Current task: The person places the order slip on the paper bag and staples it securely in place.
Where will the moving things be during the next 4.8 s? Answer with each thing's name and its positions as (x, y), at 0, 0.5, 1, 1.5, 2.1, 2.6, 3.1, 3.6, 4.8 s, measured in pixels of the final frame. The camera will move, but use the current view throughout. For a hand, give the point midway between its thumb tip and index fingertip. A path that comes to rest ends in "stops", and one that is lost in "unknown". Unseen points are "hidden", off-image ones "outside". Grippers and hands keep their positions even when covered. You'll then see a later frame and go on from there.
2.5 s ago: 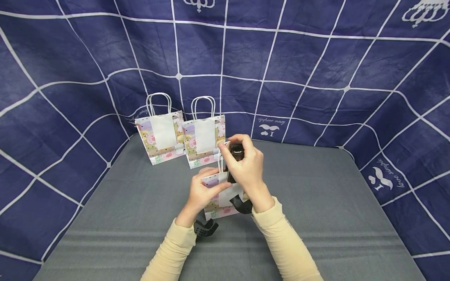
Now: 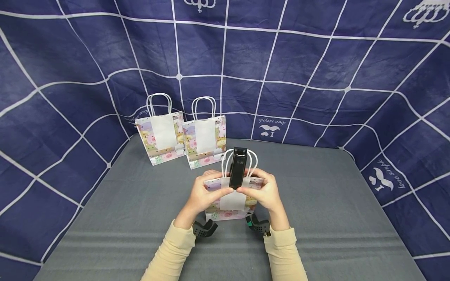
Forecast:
black stapler: (238, 168) (235, 165) (237, 165) (238, 165) (237, 167) (235, 170) (232, 170) (229, 170) (208, 155)
floral paper bag with white order slip: (232, 198) (230, 200) (231, 200) (231, 200) (231, 195) (231, 197) (231, 197) (232, 198) (255, 170)
left hand: (227, 184) (226, 183) (226, 183) (226, 181) (225, 178) (229, 183) (229, 183) (226, 182) (201, 166)
right hand: (237, 183) (236, 181) (236, 180) (236, 180) (239, 180) (238, 181) (236, 182) (239, 180) (274, 160)

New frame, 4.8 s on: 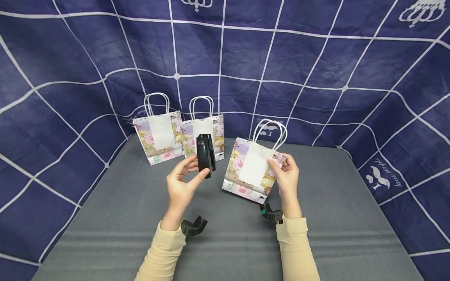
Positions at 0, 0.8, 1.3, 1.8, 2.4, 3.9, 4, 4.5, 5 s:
black stapler: (205, 155) (200, 165) (200, 177) (201, 181) (202, 185) (203, 189) stops
floral paper bag with white order slip: (253, 169) (257, 154) (260, 148) stops
left hand: (199, 165) (193, 173) (193, 183) (196, 187) (196, 189) (197, 190) (197, 190) (196, 189) (192, 181)
right hand: (272, 159) (273, 140) (273, 132) (272, 130) (272, 129) (274, 132) (275, 132) (282, 135) (284, 140)

